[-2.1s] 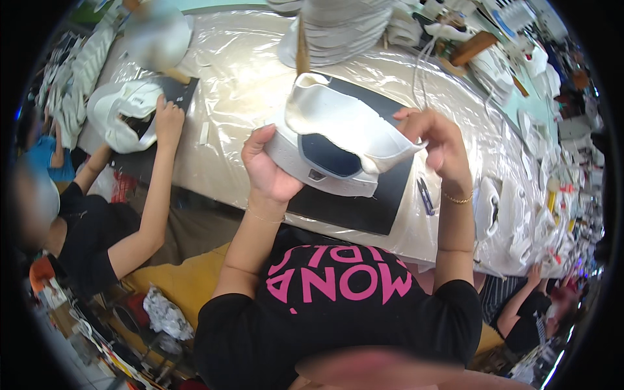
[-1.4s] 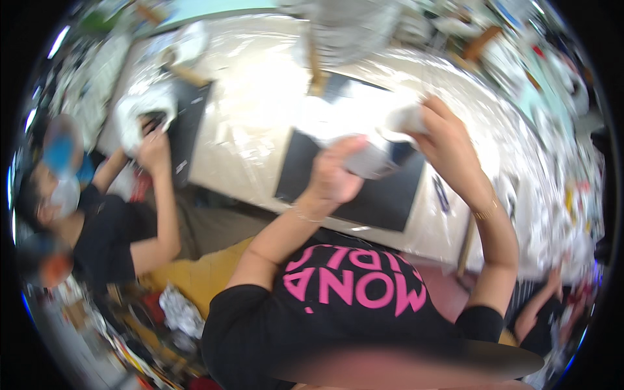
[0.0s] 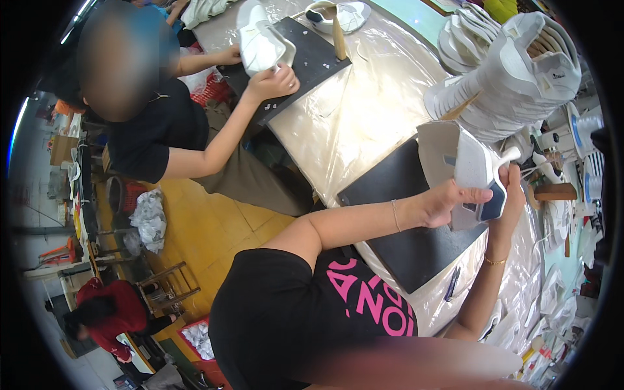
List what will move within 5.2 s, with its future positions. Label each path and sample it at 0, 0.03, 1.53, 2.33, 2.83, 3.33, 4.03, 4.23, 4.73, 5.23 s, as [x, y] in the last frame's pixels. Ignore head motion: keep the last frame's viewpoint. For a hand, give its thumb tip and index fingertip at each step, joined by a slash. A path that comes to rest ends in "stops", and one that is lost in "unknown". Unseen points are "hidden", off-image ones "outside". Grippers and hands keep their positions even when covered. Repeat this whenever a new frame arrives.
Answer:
white shoe upper with navy heel patch: [464, 174] [464, 173] [469, 162] [456, 174] [453, 172] [468, 161] [463, 161] [464, 162] stops
left hand: [486, 196]/[492, 183] [485, 196]/[492, 182] [492, 195]/[491, 161] [482, 198]/[483, 165] [477, 186]/[478, 156] [478, 177]/[477, 151] [477, 187]/[477, 159] [476, 194]/[475, 183] [491, 201]/[487, 174] [496, 201]/[492, 170]
right hand: [498, 169]/[501, 179] [497, 168]/[501, 178] [491, 159]/[495, 150] [461, 184]/[470, 167] [466, 180]/[472, 160] [469, 204]/[503, 179] [466, 201]/[493, 176] [471, 206]/[500, 186] [481, 209]/[500, 196] [486, 210]/[512, 203]

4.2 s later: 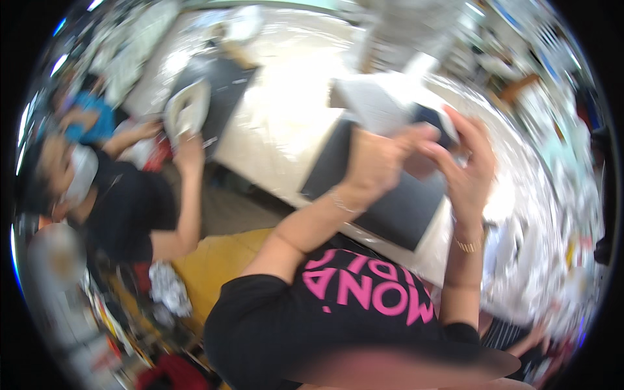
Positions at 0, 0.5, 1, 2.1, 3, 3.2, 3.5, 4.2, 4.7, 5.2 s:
left hand: [424, 133]/[420, 122] [441, 133]/[424, 107] [444, 130]/[426, 100] [443, 130]/[426, 101] [442, 126]/[427, 99] [442, 126]/[426, 99] [442, 125]/[427, 98] [422, 112]/[414, 95] [404, 97]/[408, 89] [422, 111]/[417, 93]
right hand: [424, 148]/[445, 112] [439, 144]/[455, 121] [444, 143]/[470, 123] [449, 143]/[468, 136] [443, 141]/[464, 128] [442, 139]/[461, 128] [441, 137]/[460, 130] [420, 137]/[445, 126] [414, 138]/[448, 124] [421, 141]/[447, 132]

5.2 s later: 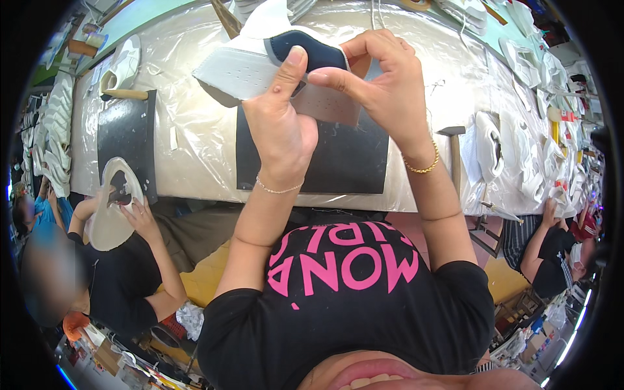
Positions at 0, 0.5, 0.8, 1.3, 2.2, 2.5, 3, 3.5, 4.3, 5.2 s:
white shoe upper with navy heel patch: [273, 66] [280, 64] [275, 65] [277, 68] [298, 65] [332, 62] [339, 98] [338, 111] [336, 115] [335, 115]
left hand: [292, 51]/[283, 35] [300, 52]/[292, 42] [298, 57]/[286, 41] [299, 61]/[296, 47] [307, 59]/[312, 53] [297, 97]/[283, 85] [337, 155]/[349, 153] [334, 180]/[349, 167] [334, 189]/[348, 168] [337, 179]/[348, 161]
right hand: [314, 84]/[341, 57] [314, 74]/[324, 27] [309, 81]/[317, 40] [309, 90]/[324, 62] [327, 79]/[341, 61] [362, 71]/[369, 52] [359, 136]/[356, 130] [357, 170]/[353, 156] [356, 176]/[353, 166] [358, 167]/[355, 162]

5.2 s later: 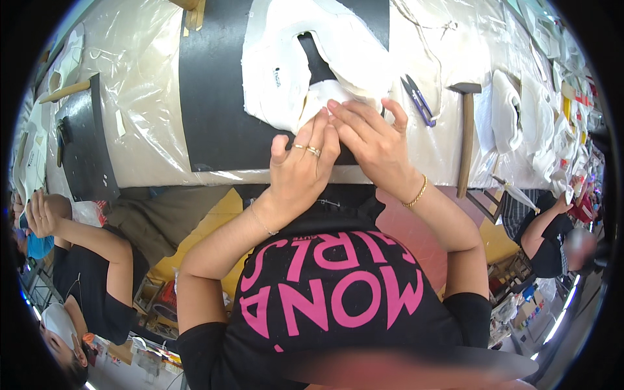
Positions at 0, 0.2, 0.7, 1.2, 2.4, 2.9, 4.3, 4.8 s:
white shoe upper with navy heel patch: [310, 63] [314, 59] [326, 50] [332, 4] [332, 11] [352, 13] [369, 7] hidden
left hand: [317, 146]/[330, 124] [319, 145]/[333, 122] [305, 83]/[314, 75] [317, 19]/[304, 11] [295, 14]/[277, 11] outside outside [267, 4]/[261, 5]
right hand: [345, 131]/[340, 125] [343, 130]/[339, 123] [332, 132]/[323, 107] [341, 47]/[332, 29] [346, 43]/[328, 22] [346, 41]/[338, 31] [319, 30]/[312, 16] [307, 26]/[302, 16]

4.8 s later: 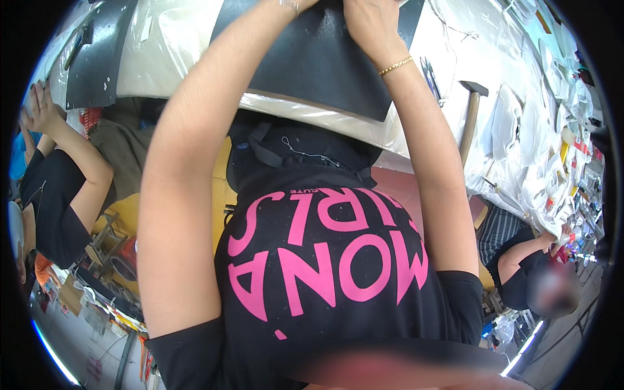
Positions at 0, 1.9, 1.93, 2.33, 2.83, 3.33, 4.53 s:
white shoe upper with navy heel patch: hidden [399, 5] [399, 7] [379, 1] outside outside outside
left hand: outside outside outside outside outside outside [292, 6]/outside
right hand: outside outside outside outside/[334, 1] outside [324, 11]/outside [313, 21]/outside

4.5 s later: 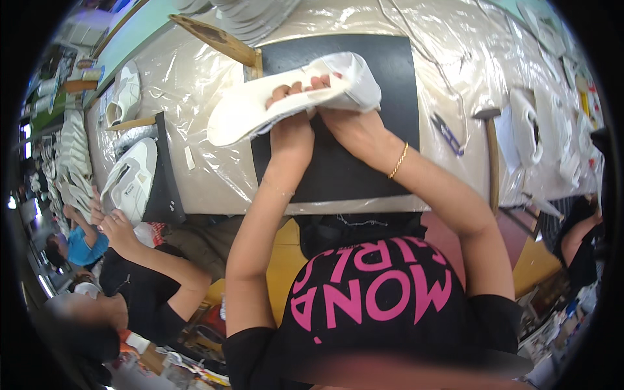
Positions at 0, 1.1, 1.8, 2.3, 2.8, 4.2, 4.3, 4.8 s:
white shoe upper with navy heel patch: [297, 96] [311, 82] [324, 87] [329, 88] [324, 78] [319, 83] [320, 84] [324, 78]
left hand: [304, 109]/[297, 83] [283, 111]/[286, 105] [314, 132]/[324, 116] [323, 135]/[323, 121] [329, 127]/[322, 118] [348, 115]/[340, 106] [351, 114]/[342, 106] [314, 107]/[316, 87]
right hand: [328, 116]/[312, 91] [308, 128]/[300, 108] [340, 120]/[324, 114] [337, 124]/[332, 119] [339, 114]/[332, 110] [344, 132]/[356, 121] [347, 130]/[359, 121] [421, 74]/[411, 65]

